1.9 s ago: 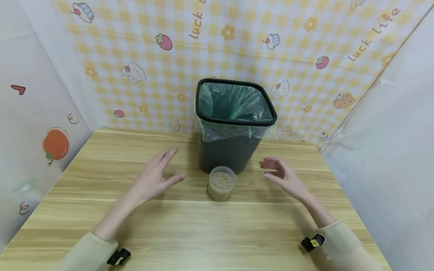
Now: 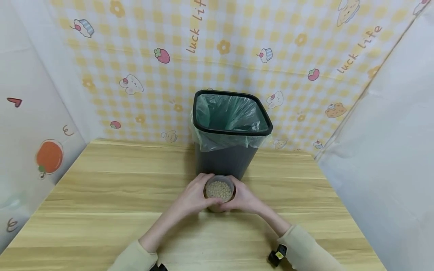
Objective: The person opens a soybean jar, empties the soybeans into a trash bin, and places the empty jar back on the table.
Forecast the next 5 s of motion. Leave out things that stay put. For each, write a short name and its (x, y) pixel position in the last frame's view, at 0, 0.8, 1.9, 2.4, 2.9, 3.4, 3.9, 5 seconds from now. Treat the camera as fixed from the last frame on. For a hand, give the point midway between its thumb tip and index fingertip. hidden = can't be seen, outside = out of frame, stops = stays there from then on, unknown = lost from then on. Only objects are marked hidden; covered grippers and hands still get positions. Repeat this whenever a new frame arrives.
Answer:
clear plastic soybean jar: (219, 196) (226, 180) (227, 179) (226, 171) (227, 173) (222, 197) (223, 180) (226, 181)
round clear plastic lid: (219, 188) (225, 171) (226, 175) (224, 167) (225, 167) (221, 186) (220, 174) (224, 173)
left hand: (216, 188) (219, 173) (228, 177) (224, 168) (217, 157) (223, 183) (224, 176) (219, 168)
right hand: (216, 194) (222, 178) (223, 182) (222, 171) (221, 174) (220, 193) (217, 181) (222, 181)

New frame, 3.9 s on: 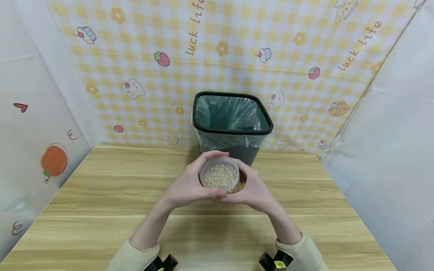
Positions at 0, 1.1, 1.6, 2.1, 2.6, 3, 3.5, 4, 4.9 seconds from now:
clear plastic soybean jar: (222, 179) (226, 180) (222, 194) (224, 173) (227, 171) (226, 170) (231, 168) (240, 166) (250, 165)
round clear plastic lid: (220, 174) (224, 172) (219, 185) (221, 168) (223, 165) (223, 164) (207, 170) (196, 182) (197, 214)
left hand: (224, 175) (218, 167) (221, 183) (223, 170) (223, 166) (223, 164) (209, 172) (197, 184) (197, 217)
right hand: (217, 181) (221, 180) (219, 192) (220, 175) (223, 172) (222, 171) (226, 172) (236, 166) (246, 165)

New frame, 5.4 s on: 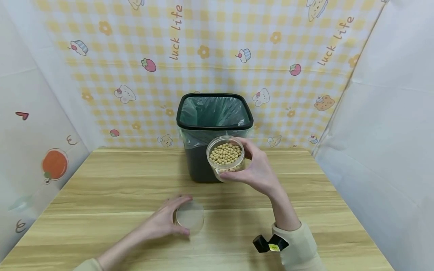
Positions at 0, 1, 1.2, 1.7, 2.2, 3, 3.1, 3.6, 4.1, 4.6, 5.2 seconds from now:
clear plastic soybean jar: (226, 158) (233, 158) (235, 156) (246, 142) (248, 112) (233, 89) (232, 89) (226, 91) (221, 93) stops
left hand: (188, 216) (186, 219) (181, 203) (168, 149) (174, 120) (179, 120) (179, 121) (177, 120) stops
right hand: (223, 158) (229, 158) (232, 156) (243, 143) (245, 109) (228, 84) (227, 84) (219, 89) (216, 91) (214, 92) (215, 94)

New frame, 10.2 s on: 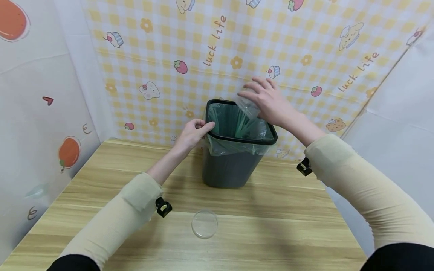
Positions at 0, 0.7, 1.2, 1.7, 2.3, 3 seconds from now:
clear plastic soybean jar: (250, 105) (273, 94) (288, 112) (281, 141) (248, 187) (238, 207)
right hand: (246, 101) (270, 91) (286, 107) (279, 135) (246, 187) (237, 209)

